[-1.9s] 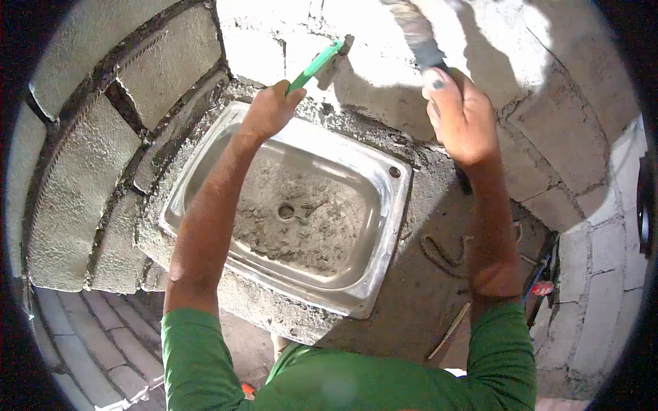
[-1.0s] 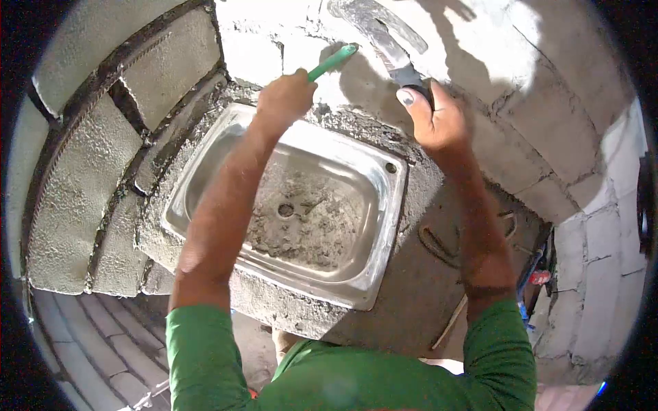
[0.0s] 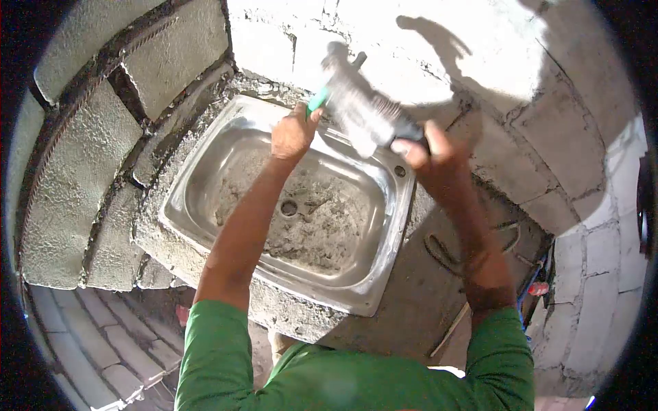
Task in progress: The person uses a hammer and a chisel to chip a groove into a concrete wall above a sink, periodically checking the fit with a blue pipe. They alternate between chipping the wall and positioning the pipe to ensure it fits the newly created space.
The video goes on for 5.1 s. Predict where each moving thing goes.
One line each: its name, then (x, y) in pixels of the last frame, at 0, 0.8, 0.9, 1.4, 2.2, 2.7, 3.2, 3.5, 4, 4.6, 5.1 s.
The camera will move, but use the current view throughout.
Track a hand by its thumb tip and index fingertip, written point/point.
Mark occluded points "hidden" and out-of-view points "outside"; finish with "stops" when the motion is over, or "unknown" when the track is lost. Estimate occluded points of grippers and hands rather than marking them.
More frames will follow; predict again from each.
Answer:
claw hammer with taped black handle: (401, 125) (430, 135) (440, 135) (445, 128) (382, 63) (399, 120) (431, 144) (447, 213) (454, 234) stops
long green chisel: (314, 105) (309, 80) (305, 106) (301, 95) (313, 103) (312, 100) (256, 119) (182, 210) (185, 217) (180, 224) (175, 227)
left hand: (318, 117)/(305, 114) (310, 96)/(295, 96) (306, 117)/(292, 117) (304, 102)/(290, 109) (318, 109)/(303, 117) (317, 111)/(304, 112) (258, 132)/(244, 132) (181, 224)/(168, 214) (186, 232)/(174, 222) (185, 238)/(174, 234) (182, 234)/(168, 234)
right hand: (395, 144)/(421, 145) (421, 153)/(428, 156) (435, 152)/(440, 155) (446, 141)/(439, 157) (383, 87)/(406, 87) (394, 134)/(419, 145) (432, 165)/(446, 168) (449, 225)/(465, 225) unknown

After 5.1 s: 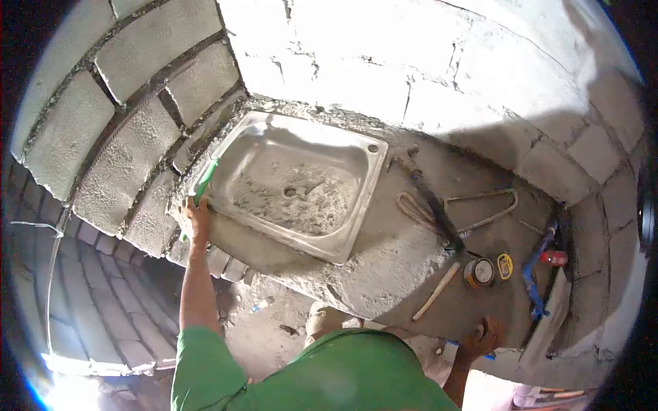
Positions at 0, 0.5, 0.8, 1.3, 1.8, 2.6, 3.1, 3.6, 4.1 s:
claw hammer with taped black handle: (428, 195) (428, 195) (428, 195) (428, 195) (428, 195) (428, 195) (426, 187) (365, 84) (344, 72)
long green chisel: (198, 194) (199, 192) (201, 191) (200, 191) (199, 192) (232, 141) (288, 91) (288, 98) (289, 90)
left hand: (202, 199)/(193, 200) (202, 197)/(195, 199) (203, 198)/(195, 200) (203, 199)/(195, 201) (202, 196)/(193, 200) (228, 153)/(228, 155) (287, 94)/(282, 103) (289, 99)/(283, 107) (295, 89)/(287, 98)
right hand: (481, 325)/(488, 319) (481, 325)/(486, 320) (481, 325)/(484, 321) (485, 327)/(488, 322) (485, 327)/(487, 322) (477, 253)/(487, 239) (435, 219)/(451, 211) (368, 121)/(380, 128) (346, 99)/(363, 105)

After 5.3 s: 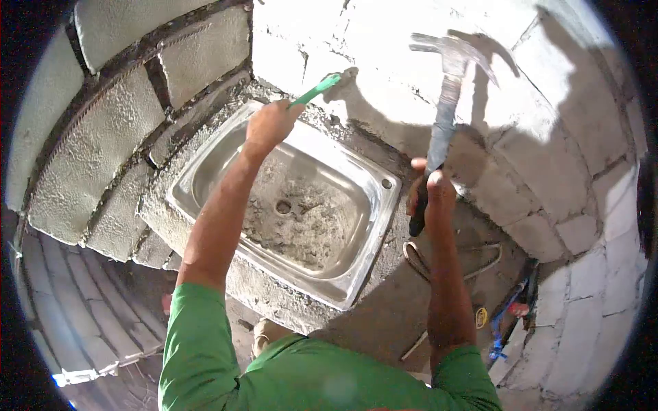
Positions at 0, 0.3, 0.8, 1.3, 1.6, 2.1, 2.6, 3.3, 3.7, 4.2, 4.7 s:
claw hammer with taped black handle: (444, 123) (423, 137) (413, 119) (384, 111) (412, 106) (411, 128) (413, 144) (393, 108) (383, 114) (405, 117) (388, 121)
long green chisel: (297, 103) (310, 100) (309, 102) (310, 101) (312, 103) (297, 113) (305, 117) (308, 114) (308, 112) (299, 100) (306, 113)
left hand: (300, 108)/(288, 113) (316, 104)/(301, 107) (315, 110)/(299, 110) (317, 103)/(304, 108) (321, 108)/(306, 108) (302, 118)/(291, 123) (307, 124)/(297, 122) (314, 120)/(301, 120) (313, 114)/(301, 116) (302, 107)/(290, 109) (315, 120)/(301, 118)
right hand: (432, 172)/(415, 175) (413, 165)/(415, 173) (410, 135)/(409, 136) (390, 130)/(396, 128) (402, 122)/(406, 126) (412, 146)/(412, 155) (405, 156)/(416, 151) (392, 122)/(398, 129) (386, 129)/(397, 138) (404, 131)/(410, 138) (382, 132)/(394, 135)

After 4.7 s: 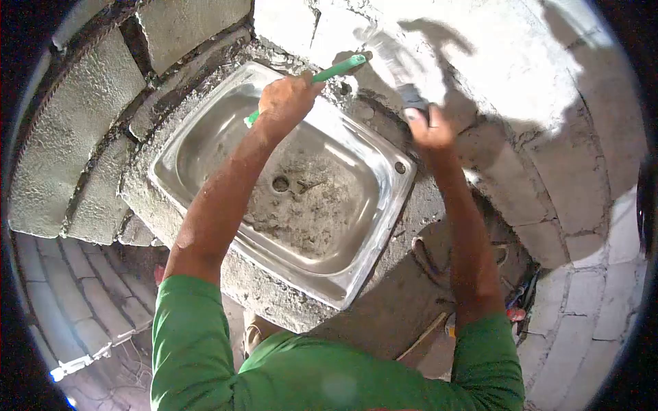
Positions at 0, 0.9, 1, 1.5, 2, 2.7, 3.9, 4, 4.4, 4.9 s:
claw hammer with taped black handle: (411, 98) (396, 88) (391, 88) (445, 101) (387, 67) (378, 46) (410, 68) (394, 83) (429, 105) (422, 102)
long green chisel: (314, 79) (320, 74) (321, 78) (306, 82) (317, 91) (320, 81) (326, 78) (324, 82) (298, 87) (317, 76)
left hand: (324, 88)/(307, 84) (328, 82)/(314, 84) (327, 84)/(314, 85) (309, 88)/(296, 97) (321, 99)/(309, 102) (323, 88)/(310, 95) (324, 89)/(320, 90) (322, 92)/(317, 93) (303, 94)/(289, 94) (318, 82)/(304, 81)
right hand: (407, 111)/(419, 116) (403, 102)/(412, 113) (397, 104)/(415, 111) (449, 121)/(441, 133) (396, 87)/(418, 95) (391, 67)/(419, 76) (404, 83)/(421, 90) (396, 101)/(412, 114) (431, 126)/(439, 140) (421, 117)/(423, 119)

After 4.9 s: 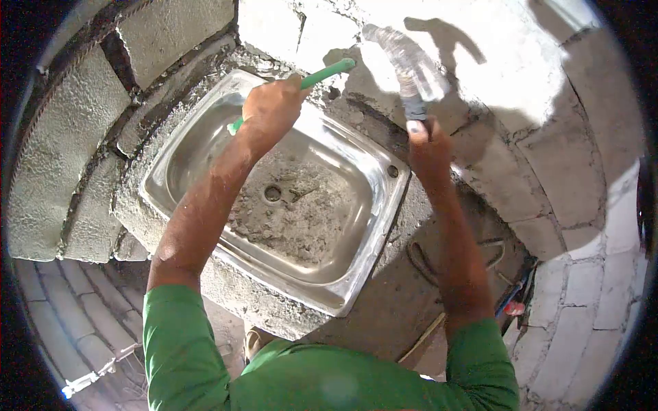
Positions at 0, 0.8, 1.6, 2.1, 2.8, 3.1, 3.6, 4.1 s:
claw hammer with taped black handle: (413, 106) (399, 102) (399, 86) (442, 84) (381, 69) (410, 64) (474, 56) (493, 67)
long green chisel: (304, 83) (289, 107) (297, 115) (308, 74) (305, 88) (308, 79) (313, 70) (315, 68)
left hand: (306, 90)/(291, 89) (293, 113)/(285, 121) (302, 116)/(289, 126) (321, 93)/(303, 84) (310, 92)/(295, 90) (312, 93)/(298, 91) (321, 80)/(304, 82) (322, 78)/(303, 78)
right hand: (413, 122)/(415, 123) (407, 115)/(416, 127) (402, 105)/(403, 116) (445, 107)/(437, 120) (389, 87)/(415, 92) (392, 85)/(410, 87) (434, 81)/(437, 79) (458, 80)/(452, 83)

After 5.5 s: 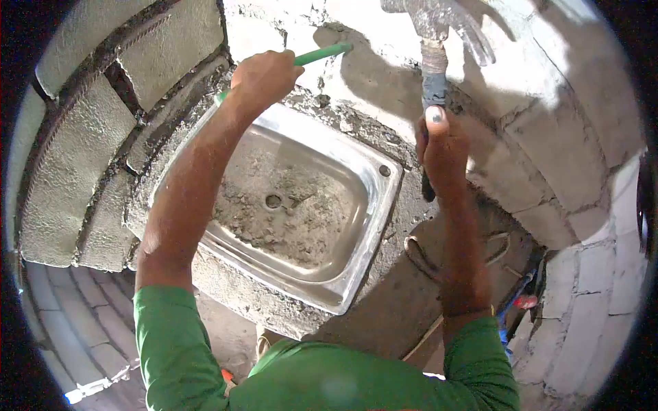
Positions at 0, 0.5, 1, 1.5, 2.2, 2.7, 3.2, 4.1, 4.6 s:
claw hammer with taped black handle: (434, 87) (380, 94) (393, 81) (432, 104) (429, 107) (456, 137) (483, 184) (449, 254) (451, 257)
long green chisel: (294, 62) (300, 56) (289, 69) (291, 75) (277, 115) (183, 100) (177, 82) (221, 111) (185, 121)
left hand: (299, 69)/(283, 70) (302, 62)/(288, 61) (295, 76)/(279, 75) (297, 82)/(280, 86) (284, 134)/(271, 130) (185, 122)/(179, 115) (174, 98)/(167, 86) (221, 121)/(229, 91) (190, 128)/(187, 94)
right hand: (427, 114)/(421, 124) (379, 109)/(382, 124) (393, 100)/(390, 113) (430, 126)/(412, 143) (426, 134)/(422, 145) (453, 151)/(440, 172) (468, 222)/(478, 219) (455, 275)/(474, 271) (452, 275)/(468, 273)

